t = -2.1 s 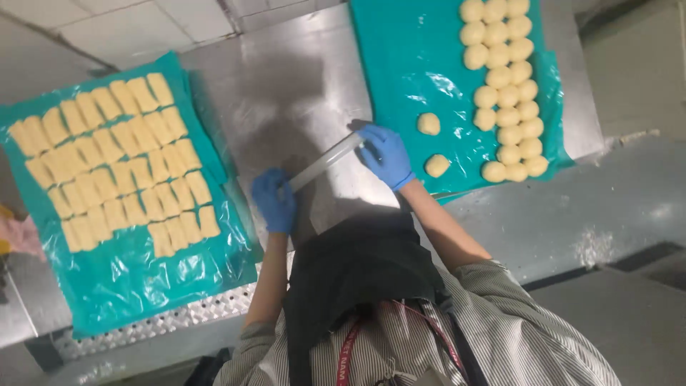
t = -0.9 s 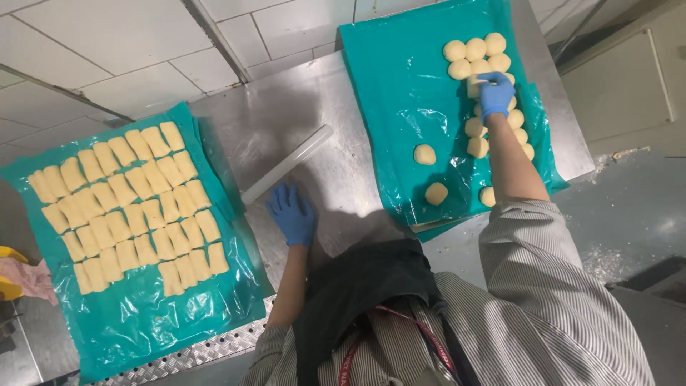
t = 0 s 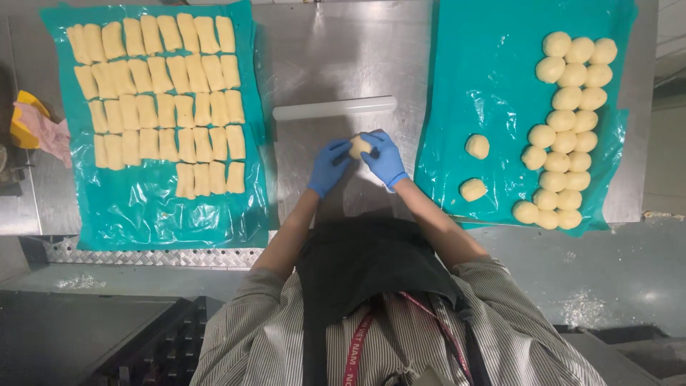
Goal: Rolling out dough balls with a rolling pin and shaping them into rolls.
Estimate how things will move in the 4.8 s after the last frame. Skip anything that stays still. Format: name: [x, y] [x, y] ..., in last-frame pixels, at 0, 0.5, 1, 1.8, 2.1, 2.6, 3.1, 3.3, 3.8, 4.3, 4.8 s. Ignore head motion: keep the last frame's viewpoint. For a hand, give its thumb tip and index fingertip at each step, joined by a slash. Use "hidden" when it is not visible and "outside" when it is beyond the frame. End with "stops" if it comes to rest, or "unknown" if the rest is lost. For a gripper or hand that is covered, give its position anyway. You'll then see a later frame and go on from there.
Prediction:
white rolling pin: [334, 108] [334, 108] [334, 123] [330, 68] [324, 71] [328, 93] [349, 145] [352, 168] [334, 105] [355, 134] [361, 191]
pale yellow dough piece: [360, 147] [350, 151] [353, 152] [354, 143] [352, 144] [345, 131] [351, 144] [351, 151] [355, 167] [356, 158] [356, 155]
left hand: [349, 158]/[350, 143] [343, 163]/[341, 147] [321, 140]/[322, 119] [328, 108]/[313, 81] [322, 104]/[309, 76] [328, 110]/[312, 80] [341, 190]/[333, 165] [337, 202]/[336, 184] [324, 95]/[306, 65] [338, 139]/[322, 110] [342, 209]/[340, 187]
right hand: [362, 154]/[361, 134] [355, 156]/[360, 137] [368, 133]/[358, 114] [362, 103]/[365, 74] [368, 130]/[351, 116] [359, 104]/[362, 73] [370, 184]/[374, 160] [376, 197]/[373, 178] [369, 131]/[360, 118] [382, 132]/[374, 120] [382, 204]/[376, 181]

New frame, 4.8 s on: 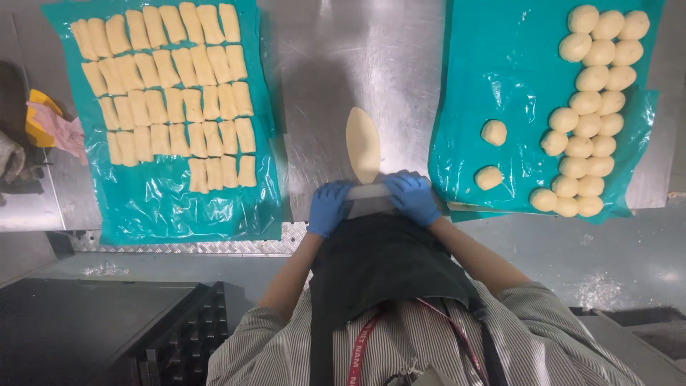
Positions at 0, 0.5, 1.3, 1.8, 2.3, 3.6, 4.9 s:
white rolling pin: [369, 191] [322, 139] [307, 128] stops
pale yellow dough piece: [363, 146] [362, 151] [361, 164] [360, 164] [359, 153] [353, 141] [346, 141]
left hand: [350, 202]/[347, 179] [321, 125]/[318, 108] [355, 139]/[351, 118] [355, 157]/[355, 138] [360, 157]/[351, 127] [350, 149]/[345, 125] [346, 142]/[341, 136]
right hand: [391, 196]/[385, 173] [371, 117]/[368, 106] [360, 138]/[355, 115] [364, 154]/[358, 140] [361, 159]/[358, 121] [361, 143]/[359, 115] [352, 142]/[350, 137]

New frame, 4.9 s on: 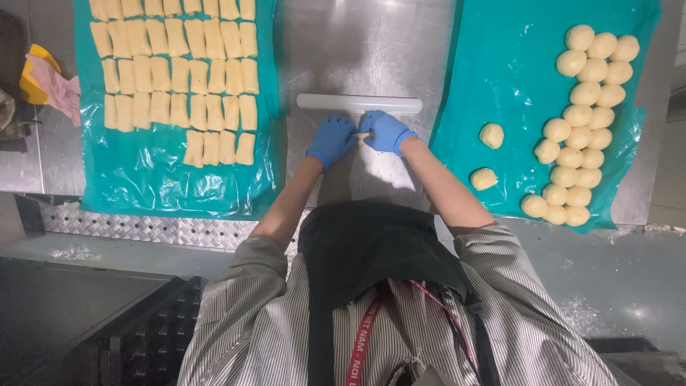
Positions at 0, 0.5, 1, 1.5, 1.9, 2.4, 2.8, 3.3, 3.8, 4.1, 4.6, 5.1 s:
white rolling pin: [359, 103] [359, 103] [315, 140] [320, 154] [321, 154] [327, 153] [368, 147] [386, 134] [374, 138] [369, 139] [360, 114] [351, 85]
pale yellow dough piece: [361, 135] [361, 149] [294, 125] [159, 149] [173, 146] [171, 147] [184, 157] stops
pale yellow dough piece: [571, 62] [571, 62] [571, 62] [571, 62] [571, 62] [571, 62] [571, 62] [583, 67] [630, 74] [642, 93] [375, 157] [370, 151]
left hand: [357, 139]/[353, 133] [351, 130]/[351, 129] [290, 124]/[296, 116] [156, 142]/[155, 139] [171, 137]/[167, 135] [170, 139]/[161, 140] [182, 135]/[167, 130] [362, 166]/[366, 151] [362, 165]/[363, 153] [360, 166]/[362, 152] [351, 127]/[361, 117] [350, 150]/[355, 138]
right hand: [363, 139]/[362, 133] [360, 154]/[361, 147] [354, 150]/[348, 126] [354, 157]/[351, 131] [354, 157]/[351, 131] [354, 157]/[352, 133] [374, 165]/[371, 135] [561, 86]/[565, 58] [651, 75]/[655, 68] [651, 93]/[649, 80] [374, 162]/[372, 140] [381, 153]/[379, 132]

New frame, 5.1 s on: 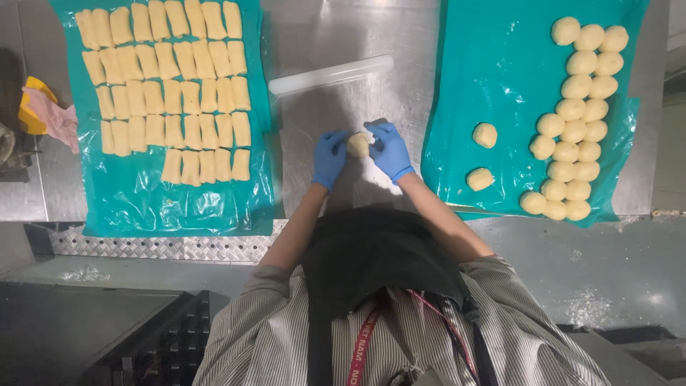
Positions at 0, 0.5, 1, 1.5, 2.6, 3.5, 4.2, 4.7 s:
white rolling pin: [331, 75] [331, 75] [339, 127] [357, 148] [356, 137] [367, 190] [353, 118] [356, 102]
pale yellow dough piece: [358, 145] [358, 147] [358, 150] [359, 154] [358, 129] [362, 147] [363, 154] [364, 166]
left hand: [340, 146]/[343, 133] [352, 158]/[348, 142] [334, 152]/[335, 131] [341, 162]/[341, 140] [336, 117]/[316, 89] [346, 197]/[340, 175] [322, 81]/[303, 52] [360, 141]/[351, 116]
right hand: [369, 146]/[364, 125] [363, 157]/[360, 131] [371, 141]/[363, 126] [377, 154]/[369, 136] [371, 120]/[365, 102] [389, 192]/[388, 171] [367, 76]/[364, 54] [359, 140]/[357, 113]

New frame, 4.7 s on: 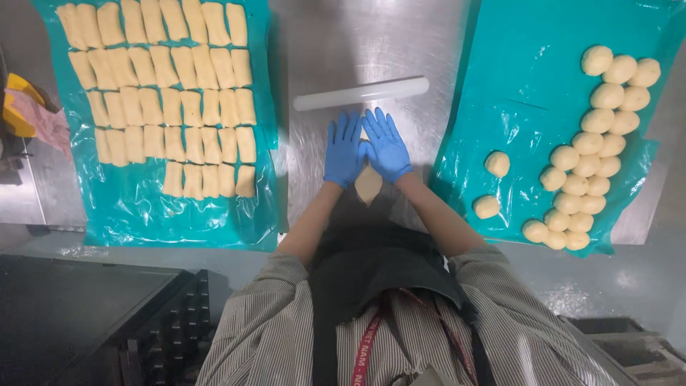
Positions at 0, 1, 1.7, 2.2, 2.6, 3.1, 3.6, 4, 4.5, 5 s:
pale yellow dough piece: [368, 172] [356, 157] [378, 172] [373, 168] [371, 166] [369, 156] [369, 161] [367, 161] stops
left hand: [365, 145]/[357, 119] [348, 154]/[345, 138] [380, 197]/[375, 145] [374, 194]/[365, 145] [371, 185]/[360, 142] [365, 167]/[357, 138] [361, 165]/[360, 142] [360, 165]/[359, 148] [356, 159]/[356, 150] [356, 158]/[356, 151]
right hand: [364, 145]/[364, 117] [366, 147]/[358, 132] [376, 188]/[378, 144] [372, 182]/[376, 146] [377, 174]/[377, 143] [378, 171]/[376, 140] [375, 173]/[371, 147] [375, 168]/[371, 149] [372, 161]/[368, 146] [372, 168]/[365, 156]

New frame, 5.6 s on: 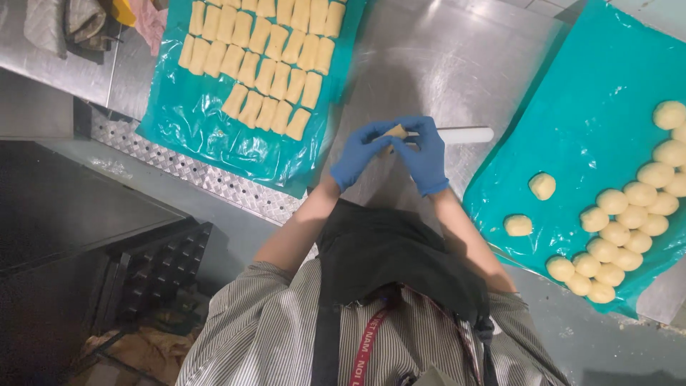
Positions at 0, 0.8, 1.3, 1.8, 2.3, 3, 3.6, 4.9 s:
white rolling pin: [437, 136] [437, 136] [437, 136] [437, 136] [438, 167] [440, 170] [438, 171] [447, 126]
pale yellow dough piece: [396, 133] [383, 131] [385, 126] [378, 134] [218, 92] [229, 92] [263, 106] [263, 106]
pale yellow dough piece: [669, 115] [669, 115] [669, 115] [669, 115] [669, 115] [669, 115] [669, 115] [479, 167]
left hand: [389, 140]/[394, 128] [381, 138]/[381, 130] [381, 136]/[382, 124] [374, 126]/[376, 123] [219, 82]/[215, 77] [238, 87]/[227, 81] [409, 199]/[421, 187] [423, 140]/[425, 131]
right hand: [393, 144]/[402, 124] [389, 134]/[399, 108] [391, 135]/[395, 123] [392, 132]/[397, 111] [432, 155]/[433, 145] [431, 160]/[434, 149] [538, 160]/[556, 147] [474, 168]/[486, 153]

